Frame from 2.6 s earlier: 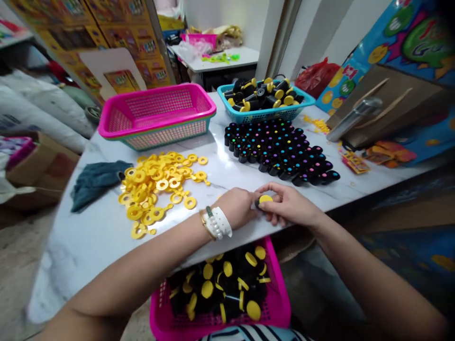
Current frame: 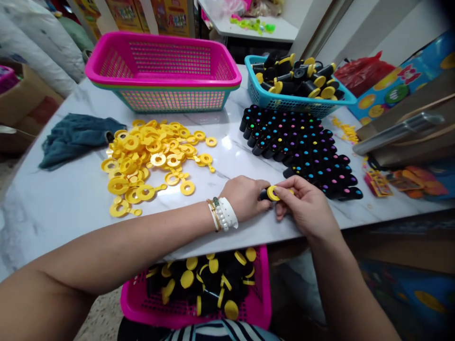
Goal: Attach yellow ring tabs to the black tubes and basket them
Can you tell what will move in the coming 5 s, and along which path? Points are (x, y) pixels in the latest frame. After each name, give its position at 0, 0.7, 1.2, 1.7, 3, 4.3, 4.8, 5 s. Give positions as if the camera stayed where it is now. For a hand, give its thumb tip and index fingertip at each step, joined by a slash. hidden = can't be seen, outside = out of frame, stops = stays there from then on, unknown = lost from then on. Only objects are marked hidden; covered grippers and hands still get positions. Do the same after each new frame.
yellow ring tab: hidden hidden hidden hidden (286, 214) (266, 198) (266, 198) (270, 202)
left hand: (270, 203)/(268, 196) (274, 204)/(273, 193) (272, 206)/(271, 203) (276, 208)/(270, 200) (287, 185)/(280, 172) (267, 207)/(262, 197) (264, 207)/(261, 199) (273, 201)/(274, 205)
right hand: (274, 188)/(277, 190) (276, 189)/(280, 193) (289, 192)/(282, 189) (268, 195)/(264, 190) (288, 207)/(285, 200) (267, 203)/(262, 191) (266, 204)/(263, 193) (265, 206)/(265, 195)

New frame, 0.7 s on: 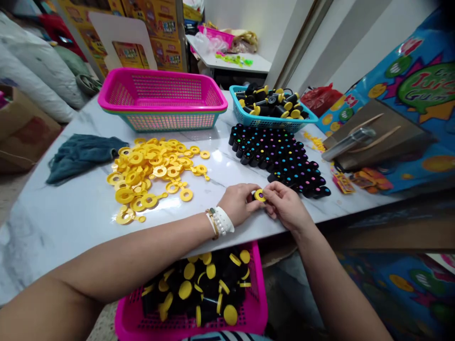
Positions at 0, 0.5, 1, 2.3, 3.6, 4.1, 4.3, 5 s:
yellow ring tab: hidden hidden hidden (273, 212) (255, 199) (255, 199) (259, 202) (254, 202)
left hand: (262, 205)/(261, 196) (261, 206)/(260, 205) (265, 207)/(259, 202) (272, 188)/(266, 178) (257, 207)/(252, 200) (255, 207)/(252, 202) (261, 201)/(262, 205) (265, 213)/(261, 206)
right hand: (263, 191)/(266, 195) (273, 192)/(268, 192) (257, 196)/(253, 194) (274, 205)/(272, 201) (256, 203)/(252, 193) (255, 203)/(253, 195) (254, 206)/(254, 197) (272, 201)/(268, 193)

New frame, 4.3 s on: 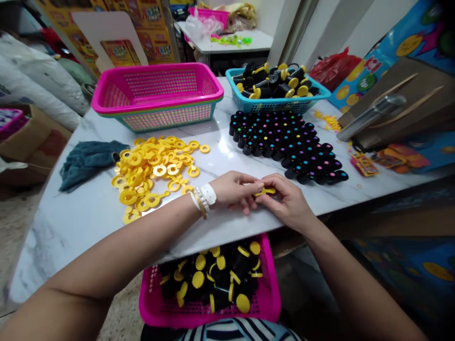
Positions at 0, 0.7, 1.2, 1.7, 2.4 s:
black tube: (257, 196) (250, 191) (253, 192) (247, 266) hidden
yellow ring tab: (264, 191) (259, 191) (259, 192) (247, 256) hidden
left hand: (265, 190)/(268, 194) (271, 203)/(267, 195) (265, 203)/(264, 197) (195, 205)/(191, 195) (288, 201)/(285, 198)
right hand: (259, 196)/(258, 186) (277, 189)/(274, 181) (256, 189)/(256, 182) (242, 271)/(238, 252) (294, 202)/(285, 195)

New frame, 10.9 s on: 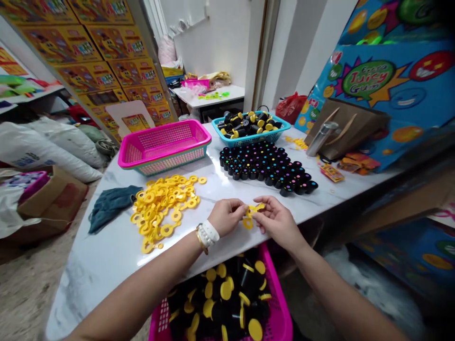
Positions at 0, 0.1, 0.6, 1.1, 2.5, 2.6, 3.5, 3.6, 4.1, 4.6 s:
yellow ring tab: (252, 209) (255, 206) (246, 207) (245, 203) (233, 199) (233, 198) (232, 200) (233, 200) (235, 200) (223, 283)
black tube: hidden hidden (235, 175) (230, 200) (231, 202) (231, 201) (228, 203) (229, 203) (230, 203) (222, 292)
left hand: (248, 206)/(247, 213) (245, 192)/(242, 193) (242, 178)/(237, 173) (232, 206)/(229, 195) (237, 206)/(234, 204) (236, 206)/(233, 204) (234, 206)/(234, 208) (233, 206)/(234, 208) (236, 211)/(236, 207) (230, 200)/(230, 198)
right hand: (254, 214)/(255, 205) (255, 207)/(258, 202) (249, 207)/(250, 205) (245, 203)/(243, 199) (227, 199)/(236, 196) (227, 199)/(236, 196) (237, 193)/(237, 191) (234, 194)/(235, 193) (227, 208)/(227, 200) (235, 279)/(232, 250)

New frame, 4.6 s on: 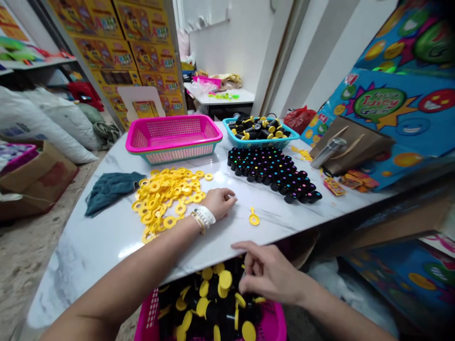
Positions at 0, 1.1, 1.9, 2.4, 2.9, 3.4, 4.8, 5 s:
yellow ring tab: (254, 219) (256, 200) (254, 202) (252, 199) (251, 203) (231, 286) hidden hidden
black tube: hidden (248, 201) (251, 205) (246, 201) (247, 207) (227, 273) hidden hidden
yellow ring tab: hidden hidden hidden hidden hidden (204, 197) (300, 217) (279, 209)
left hand: (236, 198)/(235, 197) (253, 206)/(252, 200) (255, 198)/(252, 202) (254, 206)/(252, 202) (255, 212)/(252, 211) (201, 202)/(200, 203) (269, 210)/(265, 203) (265, 213)/(261, 204)
right hand: (240, 277)/(236, 248) (253, 197)/(251, 194) (252, 194)/(257, 198) (259, 194)/(255, 195) (248, 209)/(248, 201) (244, 266)/(239, 242) (299, 215)/(297, 208) (281, 205)/(277, 204)

